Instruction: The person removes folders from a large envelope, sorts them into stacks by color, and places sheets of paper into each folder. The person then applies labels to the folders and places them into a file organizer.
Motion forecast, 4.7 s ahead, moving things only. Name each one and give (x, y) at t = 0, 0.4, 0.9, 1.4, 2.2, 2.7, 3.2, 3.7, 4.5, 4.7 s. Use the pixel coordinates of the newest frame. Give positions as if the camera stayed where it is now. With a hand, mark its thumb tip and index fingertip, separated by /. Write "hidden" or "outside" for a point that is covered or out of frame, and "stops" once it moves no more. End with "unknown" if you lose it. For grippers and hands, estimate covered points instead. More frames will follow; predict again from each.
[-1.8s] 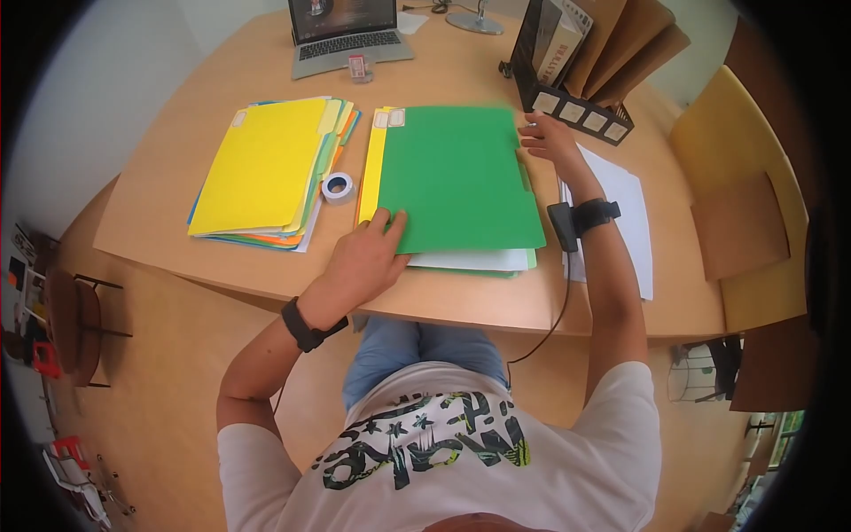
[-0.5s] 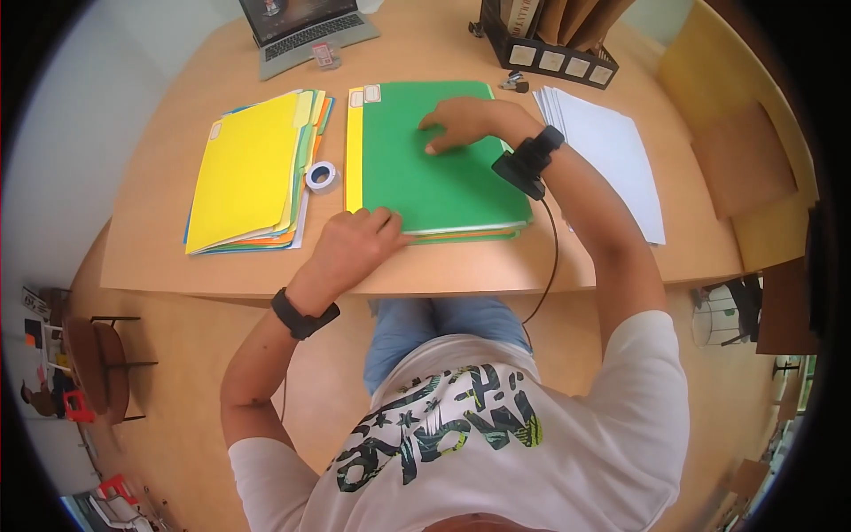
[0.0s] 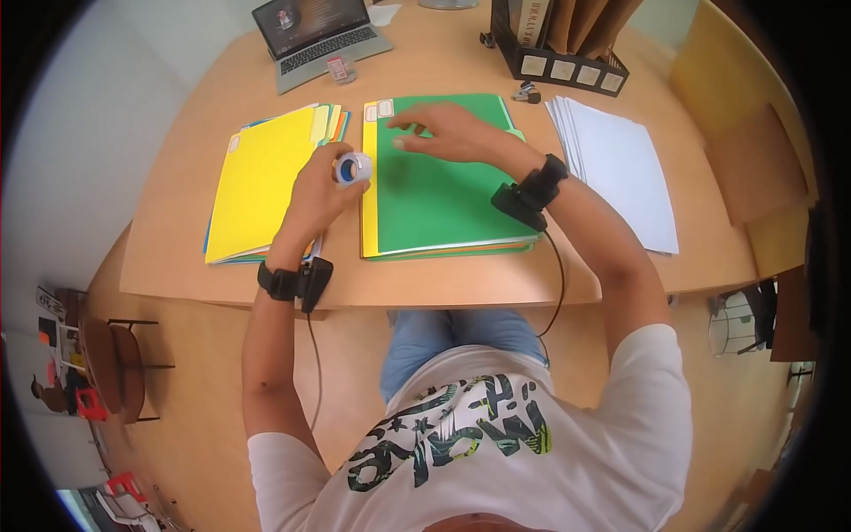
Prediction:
green folder: (449, 178) (449, 178) (449, 178) (449, 178) (452, 173) (457, 172) (248, 168) (266, 181) (281, 174) (281, 174)
roll of white labels: (352, 169) (362, 170) (343, 189) (337, 197) stops
left hand: (366, 188)/(355, 154) (381, 175)/(378, 157) (340, 205)/(342, 172) (414, 259)/(408, 212) (389, 189)/(366, 167) (386, 163)/(390, 161) (194, 188)/(201, 178) (212, 196)/(211, 191) (423, 223)/(421, 187) (456, 256)/(448, 208)
right hand: (398, 147)/(392, 127) (381, 171)/(364, 161) (402, 119)/(392, 114) (409, 127)/(388, 112) (515, 126)/(518, 135) (513, 136)/(520, 126) (496, 149)/(499, 136) (495, 155)/(497, 140) (495, 157)/(497, 141) (515, 147)/(515, 127)

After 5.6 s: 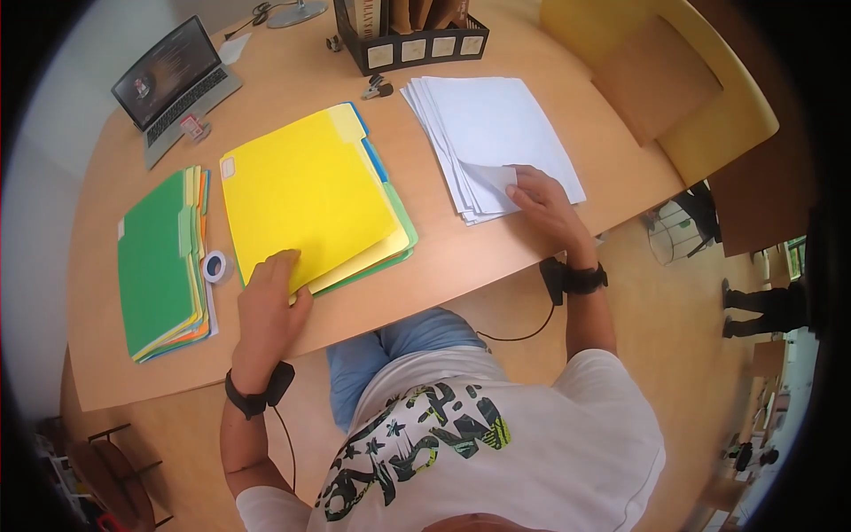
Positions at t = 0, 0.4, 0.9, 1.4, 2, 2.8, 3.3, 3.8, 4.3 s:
yellow folder: (308, 199) (240, 229) (235, 236) (231, 237) (227, 238) (227, 228) (223, 226) (217, 224) (216, 243)
small black stapler: (378, 88) (378, 88) (378, 88) (378, 88) (332, 90) (263, 99) (243, 121) (269, 97) hidden
white paper sheet: (499, 140) (431, 61) (295, 197) (292, 198) (300, 212) stops
left hand: (298, 278)/(296, 262) (202, 301)/(204, 281) (204, 315)/(206, 298) (234, 296)/(237, 295) (221, 297)/(226, 288) (245, 293)/(236, 285) (243, 291)/(236, 281) (242, 293)/(230, 282) (242, 300)/(230, 281)
right hand: (511, 188)/(512, 182) (475, 116)/(462, 109) (267, 287)/(265, 280) (274, 304)/(262, 294) (352, 99)/(340, 85) (254, 87)/(252, 88) (235, 108)/(235, 112) (260, 90)/(261, 82) (355, 103)/(356, 94)

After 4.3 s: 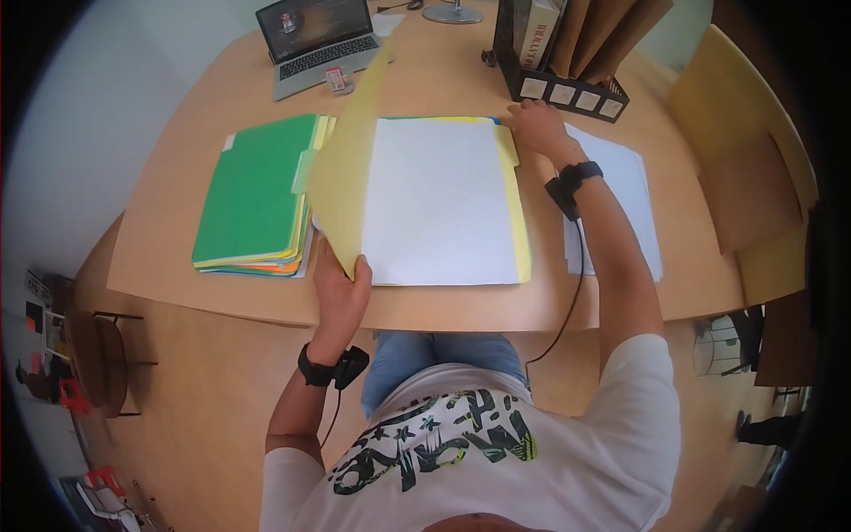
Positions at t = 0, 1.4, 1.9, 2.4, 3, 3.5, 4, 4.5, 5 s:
yellow folder: (362, 197) (415, 211) (415, 223) (415, 223) (415, 223) (415, 223) (453, 207) (440, 188) (391, 168)
roll of white labels: hidden (325, 219) (325, 219) (327, 205) (341, 228) (331, 227) stops
white paper sheet: (439, 202) (439, 202) (439, 202) hidden hidden hidden hidden (449, 258) (398, 264)
left hand: (359, 259)/(353, 237) (408, 278)/(388, 249) (366, 251)/(360, 219) (342, 216)/(324, 193) (340, 242)/(338, 208) (387, 284)/(381, 250) (384, 272)/(383, 265) (361, 251)/(346, 216) (298, 208)/(294, 182)
right hand: (512, 124)/(514, 116) (491, 165)/(487, 156) (426, 229)/(428, 212) (331, 204)/(329, 194) (389, 153)/(371, 141) (396, 150)/(388, 132) (512, 152)/(526, 177) (502, 174)/(499, 150) (488, 168)/(482, 140)

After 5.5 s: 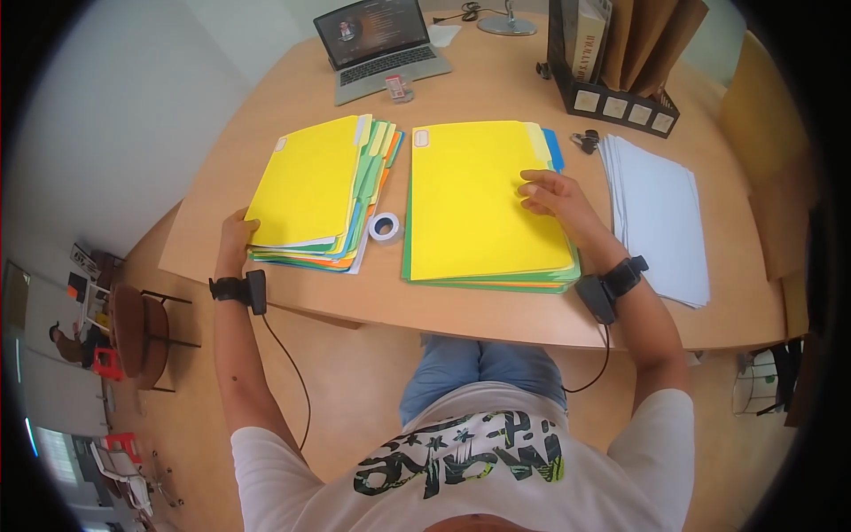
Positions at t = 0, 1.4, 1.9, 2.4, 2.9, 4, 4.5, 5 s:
yellow folder: (485, 199) (498, 195) (497, 196) (478, 194) (403, 201) (416, 199) (413, 194) (414, 190)
small black stapler: (585, 141) (585, 141) (585, 141) (585, 141) (585, 141) (585, 141) (525, 116) (454, 94)
white paper sheet: hidden (663, 224) (661, 220) (689, 207) (516, 151) (484, 212) stops
left hand: (257, 221)/(260, 209) (461, 268)/(469, 264) (458, 268)/(452, 264) (449, 261)/(455, 251) (366, 253)/(368, 235) (398, 243)/(404, 249) (392, 246)/(401, 253) (392, 249)/(400, 257)
right hand: (528, 187)/(522, 178) (644, 297)/(649, 267) (657, 277)/(654, 272) (718, 242)/(709, 241) (480, 231)/(473, 220) (489, 180)/(485, 169) (577, 124)/(581, 121) (452, 81)/(451, 84)

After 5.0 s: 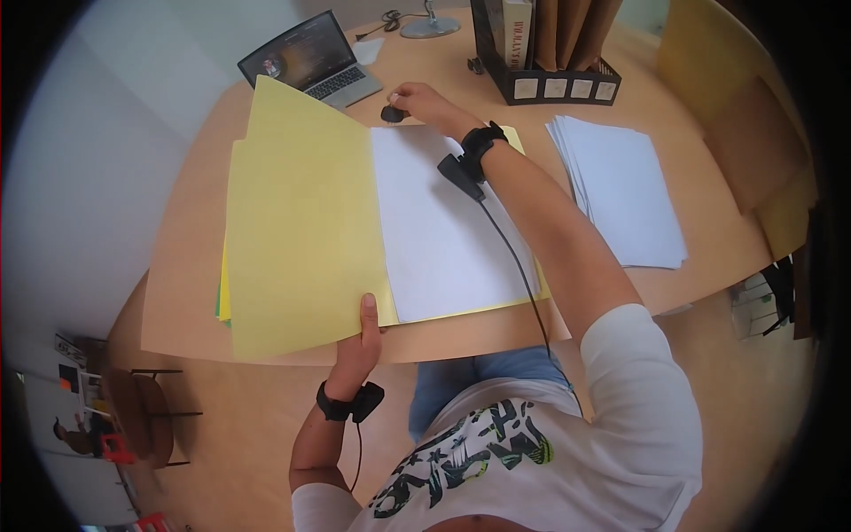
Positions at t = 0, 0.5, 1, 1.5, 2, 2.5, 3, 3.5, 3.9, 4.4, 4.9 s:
yellow folder: (375, 226) (374, 228) (366, 244) (443, 219) (447, 240) (447, 240) (447, 240) (447, 240) (447, 240) (452, 223) (260, 219)
roll of white labels: (350, 270) (350, 270) (350, 270) (350, 270) (350, 270) (343, 254) (350, 253) (350, 263) (350, 271) stops
small black stapler: (394, 113) (424, 97) (459, 105) (491, 115) (521, 125) stops
left hand: (368, 295)/(378, 299) (366, 296)/(374, 297) (385, 301)/(376, 278) (426, 312)/(411, 268) (415, 309)/(396, 272) (354, 273)/(334, 239) (360, 267)/(343, 236) (380, 282)/(358, 251) (411, 298)/(373, 264) (393, 253)/(378, 243) (205, 266)/(208, 257)
right hand: (389, 98)/(388, 101) (422, 88)/(425, 84) (505, 122)/(499, 111) (522, 136)/(518, 130) (366, 264)/(347, 254) (350, 252)/(342, 238) (382, 183)/(380, 179) (412, 178)/(382, 169) (446, 197)/(426, 167) (504, 235)/(484, 178) (490, 199)/(489, 169)

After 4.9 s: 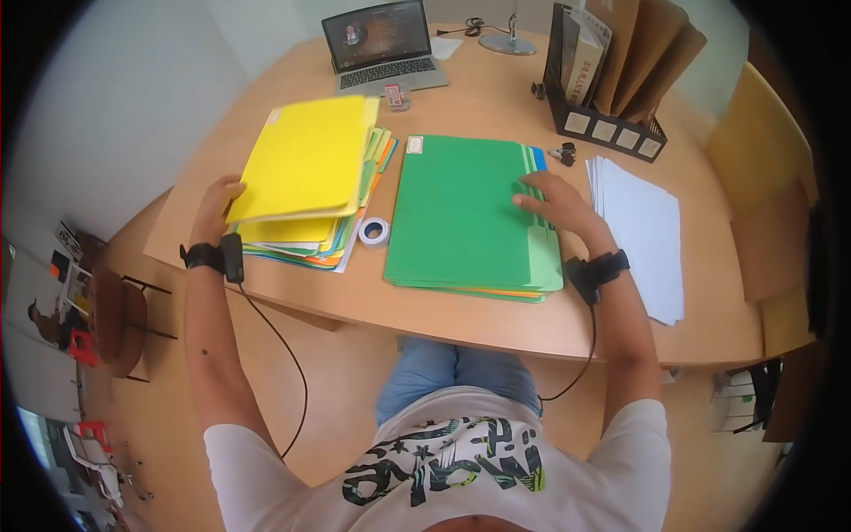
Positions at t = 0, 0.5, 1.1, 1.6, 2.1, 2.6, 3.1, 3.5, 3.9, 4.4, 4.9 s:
yellow folder: (306, 160) (301, 187) (272, 195) stops
green folder: (465, 213) (465, 213) (465, 213) (465, 213) (465, 213) (470, 212) (403, 204) stops
small black stapler: (564, 154) (564, 154) (564, 154) (564, 154) (564, 154) (564, 154) (564, 154) (564, 154) (564, 154) (553, 152) (467, 109)
white paper sheet: hidden hidden hidden (638, 241) (638, 241) (636, 235) (525, 158) (463, 203) (460, 209) (466, 215) (466, 215)
left hand: (241, 184)/(246, 178) (243, 212)/(238, 204) (454, 292)/(457, 253) (457, 290)/(458, 249) (460, 291)/(458, 258) (449, 263)/(449, 250) (337, 234)/(345, 242) (381, 255)/(381, 243) (392, 249)/(391, 243) (386, 246)/(386, 243) (384, 248)/(386, 241)
right hand: (517, 204)/(523, 180) (515, 221)/(520, 188) (571, 244)/(573, 208) (605, 308)/(620, 269) (621, 290)/(620, 275) (636, 275)/(635, 277) (508, 223)/(501, 207) (433, 280)/(429, 258) (432, 290)/(429, 260) (560, 155)/(561, 149) (464, 97)/(464, 98)

